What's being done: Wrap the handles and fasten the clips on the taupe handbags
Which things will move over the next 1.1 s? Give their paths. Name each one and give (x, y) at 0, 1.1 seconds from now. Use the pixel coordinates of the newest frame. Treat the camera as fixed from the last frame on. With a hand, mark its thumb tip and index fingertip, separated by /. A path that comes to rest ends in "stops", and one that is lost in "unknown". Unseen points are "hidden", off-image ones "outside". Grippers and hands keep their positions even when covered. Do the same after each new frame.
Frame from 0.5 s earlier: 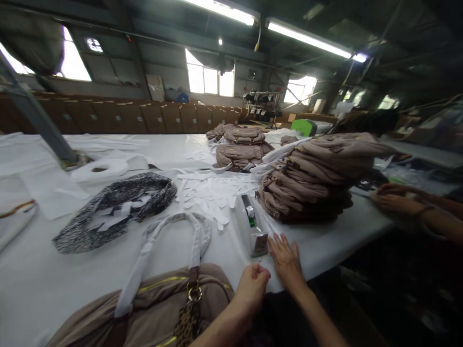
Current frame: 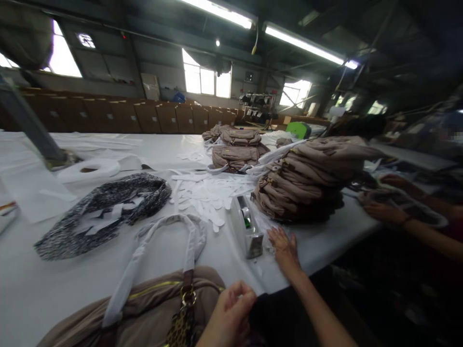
taupe handbag with white-wrapped handles: (148, 310) outside
left hand: (256, 289)/(249, 300) (188, 307)/(189, 318)
right hand: (274, 240)/(267, 232) (194, 318)/(202, 317)

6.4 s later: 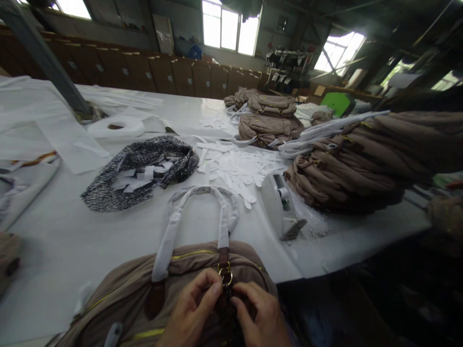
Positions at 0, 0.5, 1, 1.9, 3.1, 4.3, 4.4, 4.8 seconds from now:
left hand: (220, 282)/(218, 295) (225, 287)/(222, 300) (225, 286)/(222, 302) (229, 278)/(231, 293) (232, 271)/(231, 283) (230, 284)/(239, 279) (229, 280)/(238, 278) (228, 274)/(225, 271)
right hand: (237, 299)/(231, 292) (234, 294)/(228, 289) (233, 295)/(231, 289) (235, 271)/(233, 284) (245, 267)/(243, 263) (234, 275)/(227, 273) (234, 276)/(226, 273) (231, 278)/(226, 281)

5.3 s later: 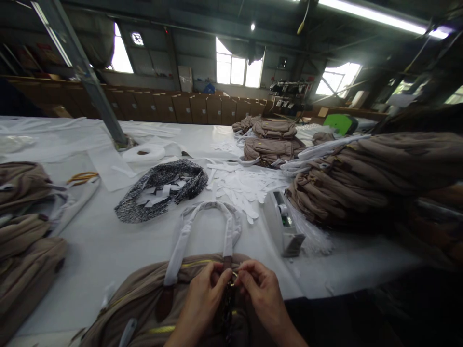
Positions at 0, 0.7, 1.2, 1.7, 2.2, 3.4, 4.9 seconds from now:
left hand: (228, 268)/(227, 272) (227, 264)/(223, 270) (226, 265)/(225, 269) (225, 263)/(226, 269) (225, 280)/(224, 282) (183, 291)/(177, 303) unknown
right hand: (240, 269)/(238, 273) (244, 264)/(238, 274) (243, 262)/(239, 273) (233, 265)/(228, 278) (235, 271)/(227, 279) (229, 273)/(225, 279) (230, 270)/(227, 274)

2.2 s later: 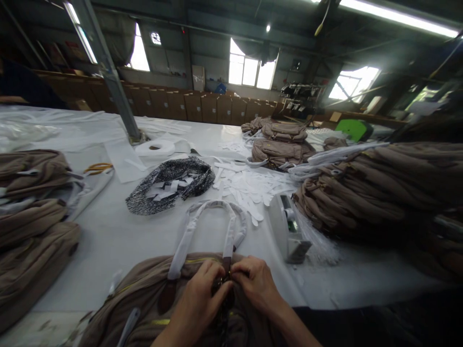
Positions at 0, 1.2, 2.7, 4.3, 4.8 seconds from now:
taupe handbag with white-wrapped handles: (184, 300) (191, 301) (187, 292) (167, 318) (165, 318)
left hand: (228, 280)/(226, 282) (186, 287)/(180, 298) unknown

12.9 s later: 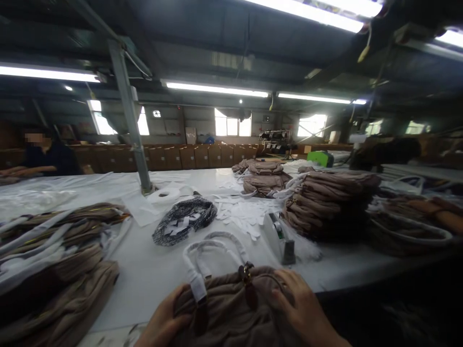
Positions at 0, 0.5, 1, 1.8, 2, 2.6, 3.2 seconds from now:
taupe handbag with white-wrapped handles: (231, 310) (234, 307) (236, 281) (265, 265) (269, 285) (261, 278) (265, 264)
left hand: (191, 317)/(198, 290) (189, 276)/(188, 275) unknown
right hand: (274, 299)/(271, 285) (277, 297)/(274, 282) (228, 247)/(227, 234) (245, 222)/(245, 222) (263, 228)/(253, 228) (247, 226)/(247, 224) (255, 199)/(254, 205)

